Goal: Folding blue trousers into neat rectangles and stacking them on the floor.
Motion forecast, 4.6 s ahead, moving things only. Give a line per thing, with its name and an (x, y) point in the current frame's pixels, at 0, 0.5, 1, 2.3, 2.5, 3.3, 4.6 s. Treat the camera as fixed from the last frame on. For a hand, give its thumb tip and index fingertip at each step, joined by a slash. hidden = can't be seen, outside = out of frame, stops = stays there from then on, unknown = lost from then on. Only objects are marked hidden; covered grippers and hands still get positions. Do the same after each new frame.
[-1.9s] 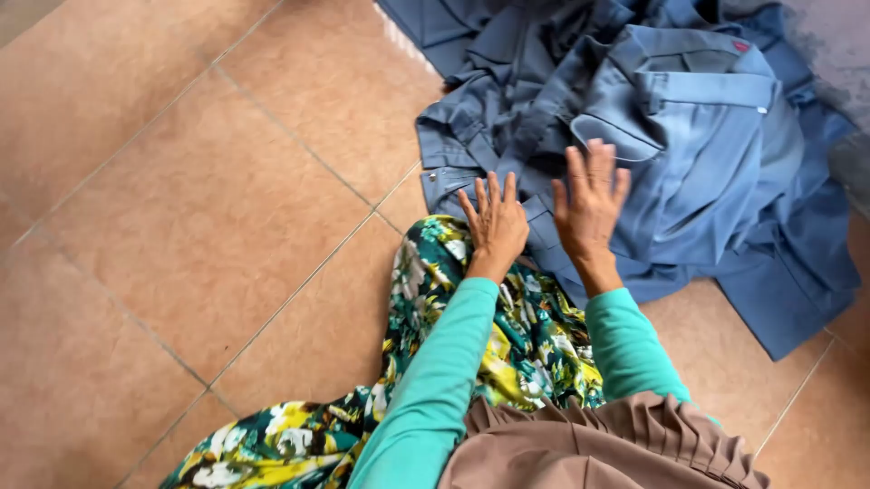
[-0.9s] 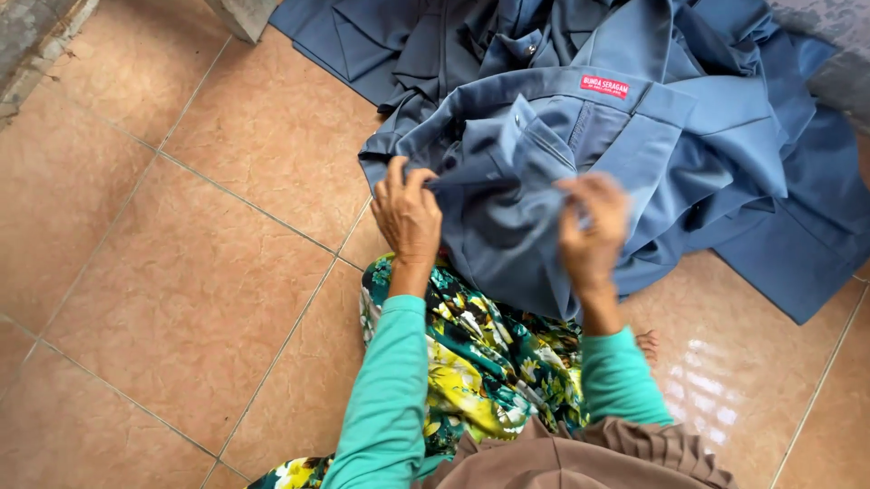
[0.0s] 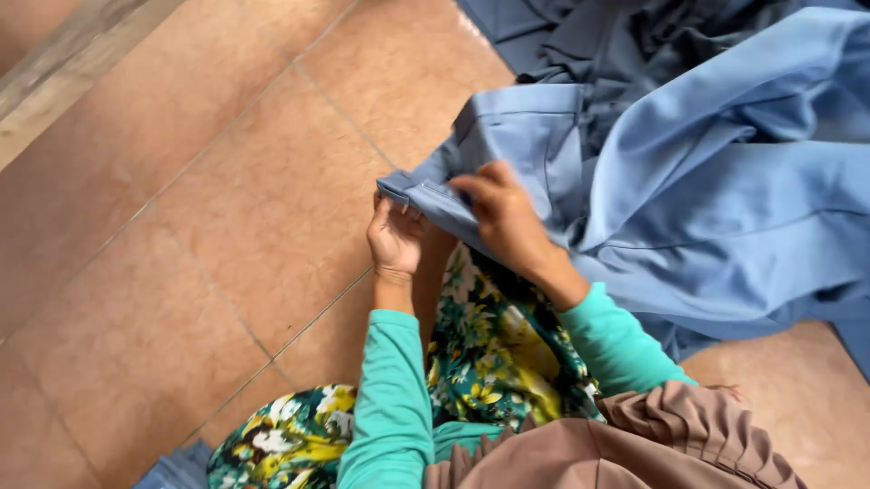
blue trousers: (666, 204) (624, 199) (586, 219) (321, 254) (304, 267) (304, 275) (302, 276)
left hand: (386, 195)/(383, 190) (407, 235)/(422, 236) (345, 235)/(391, 211) (150, 416)/(176, 413) (173, 409)/(146, 458) (278, 353)/(278, 347) (274, 361)/(258, 339)
right hand: (475, 199)/(450, 182) (470, 184)/(458, 140) (455, 276)/(460, 273) (298, 316)/(298, 320) (276, 349)/(274, 348) (436, 234)/(430, 228) (444, 231)/(440, 223)

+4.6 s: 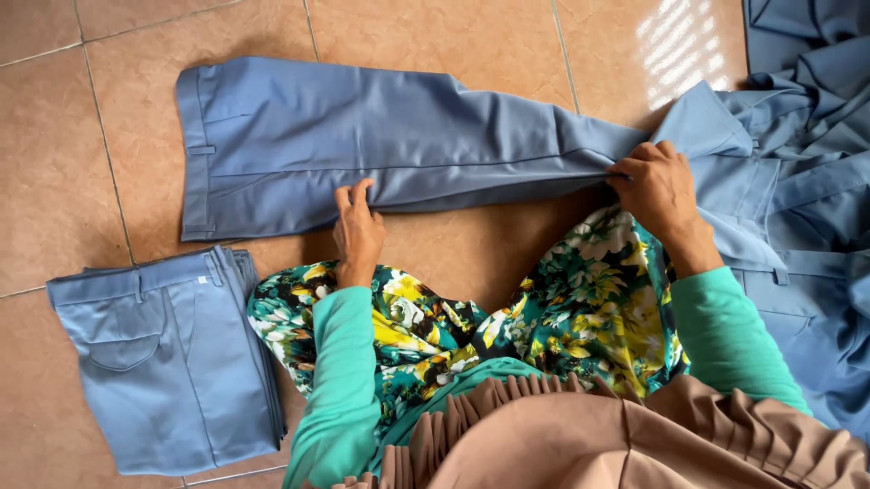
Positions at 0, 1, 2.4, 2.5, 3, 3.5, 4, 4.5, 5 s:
blue trousers: (442, 149) (345, 148) (349, 167) (346, 164) (365, 162) (498, 140) (470, 136) (412, 149) (406, 153)
left hand: (373, 215)/(371, 186) (254, 166)/(256, 206) (290, 232)/(286, 247) (291, 228)/(287, 245) (351, 209)/(374, 231) (513, 182)/(515, 168) (568, 153)/(577, 147) (417, 179)/(406, 175) (417, 211)/(413, 190)
right hand: (611, 182)/(613, 172) (517, 199)/(512, 193) (534, 189)/(553, 175) (524, 186)/(546, 176) (541, 153)/(557, 137) (823, 67)/(805, 28) (638, 51)/(656, 15) (575, 146)/(585, 121) (579, 151)/(583, 144)

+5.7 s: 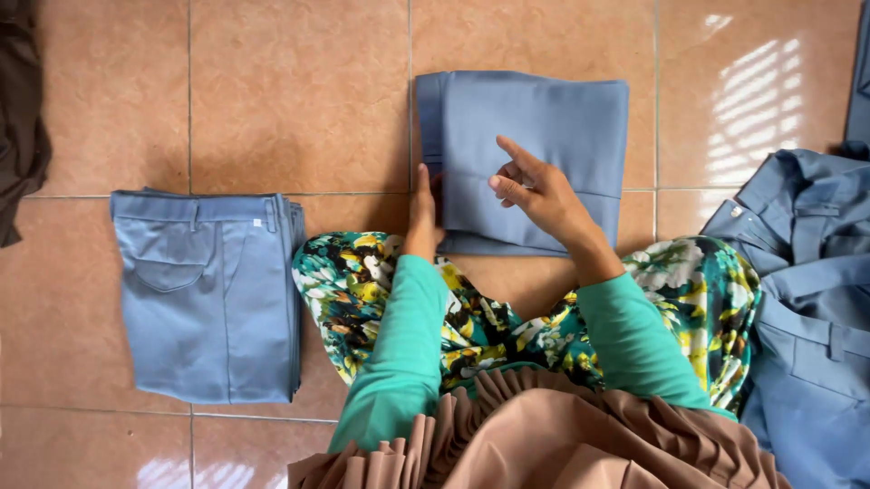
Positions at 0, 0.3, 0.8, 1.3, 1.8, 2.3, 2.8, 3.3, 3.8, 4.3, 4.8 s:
blue trousers: (523, 160) (514, 162) (514, 161) (476, 180) (509, 143) (515, 148) (443, 187) (154, 288) (210, 292) stops
left hand: (427, 149)/(448, 165) (446, 190)/(434, 182) (457, 213)/(426, 205) (434, 219)/(431, 209) (540, 189)/(538, 191) (498, 218)/(491, 215) (392, 229)/(385, 211) (164, 382)/(125, 380) (241, 371)/(207, 381) (229, 266)/(175, 262) (255, 249)/(219, 243)
right hand: (490, 180)/(500, 145) (543, 207)/(562, 178) (528, 227)/(559, 185) (530, 267)/(515, 211) (543, 218)/(530, 219) (545, 214)/(530, 214) (533, 147)/(530, 142) (199, 205)/(229, 168) (265, 240)/(278, 207) (257, 236)/(229, 209) (277, 247)/(246, 219)

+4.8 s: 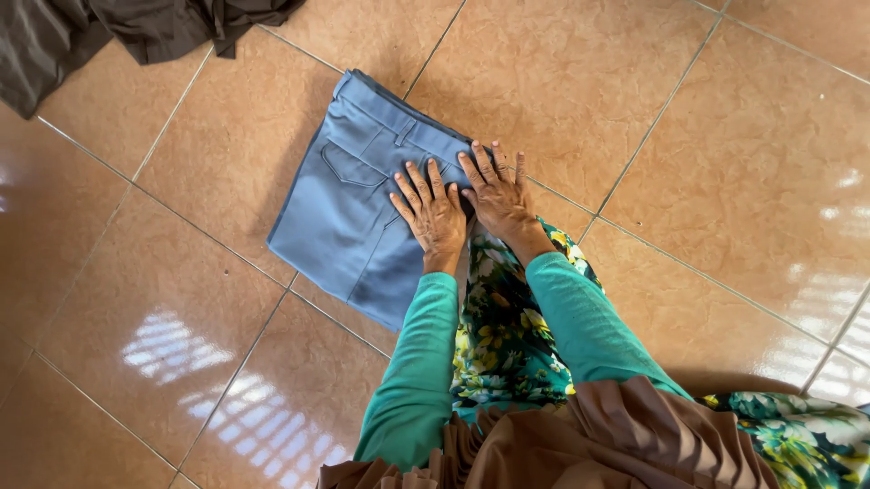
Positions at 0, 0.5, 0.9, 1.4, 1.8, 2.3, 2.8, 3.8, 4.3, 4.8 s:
left hand: (452, 184)/(429, 161) (540, 174)/(525, 140) (585, 184)/(572, 150) (692, 238)/(687, 204) (815, 338)/(819, 305) outside outside outside outside (841, 380)/outside
right hand: (466, 192)/(460, 154) (545, 184)/(557, 149) (589, 194)/(608, 160) (703, 245)/(731, 221) (845, 346)/outside outside outside outside outside outside

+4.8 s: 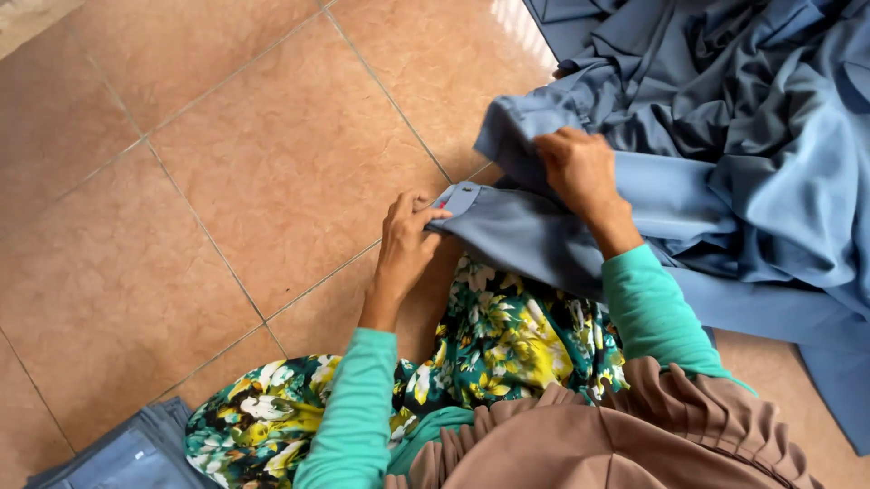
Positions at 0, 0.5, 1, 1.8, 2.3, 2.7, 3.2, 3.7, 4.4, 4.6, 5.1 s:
blue trousers: (680, 217) (669, 223) (639, 199) (398, 116) (347, 222) (316, 236) (231, 262) (188, 279) (64, 287) (98, 286) (191, 284)
left hand: (437, 235)/(448, 217) (443, 187)/(451, 168) (400, 156)/(402, 142) (183, 177)/(171, 148) (192, 357)/(171, 339) (307, 255)/(322, 261) (182, 318)/(205, 326) (271, 266)/(299, 268) (50, 256)/(84, 220) (92, 329)/(120, 303) (213, 341)/(225, 343)
right hand: (542, 147)/(538, 152) (498, 186)/(479, 185) (585, 244)/(597, 216) (404, 51)/(408, 46) (341, 266)/(349, 265) (339, 285)/(344, 283) (379, 262)/(380, 262) (342, 287)/(345, 281) (383, 160)/(368, 156) (375, 184)/(374, 194) (432, 203)/(435, 192)

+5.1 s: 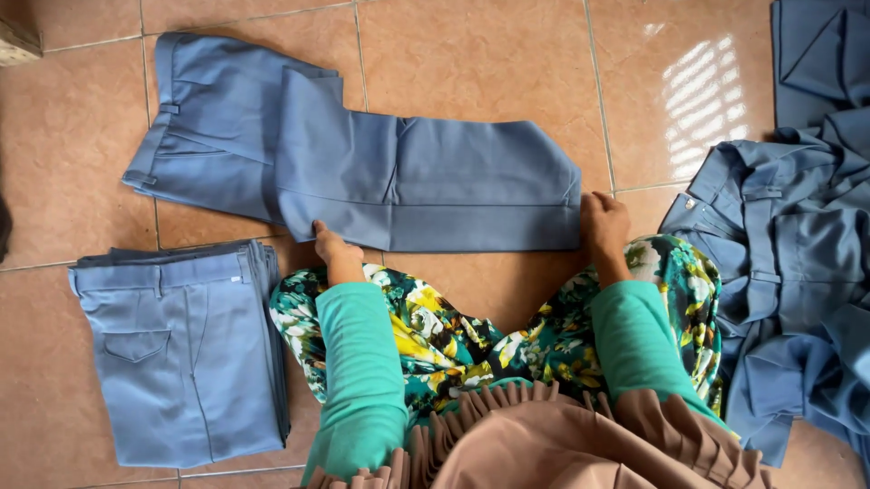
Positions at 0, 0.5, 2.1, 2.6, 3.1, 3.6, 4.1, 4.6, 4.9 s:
blue trousers: (353, 163) (362, 170) (404, 157) (390, 157) (524, 167) (507, 172) (480, 175) (467, 185) (401, 214)
left hand: (317, 224)/(319, 231) (338, 216)/(338, 231) (404, 201)/(427, 198) (386, 216)/(367, 203) (524, 244)/(528, 217) (393, 181)/(414, 193) (406, 212)/(377, 201) (429, 227)/(413, 236) (376, 218)/(384, 214)
right hand: (585, 200)/(589, 192) (576, 188)/(607, 160) (493, 168)/(496, 144) (551, 201)/(571, 182) (691, 161)/(690, 132) (464, 181)/(471, 154) (488, 270)/(502, 216) (507, 267)/(511, 205) (487, 281)/(466, 252)

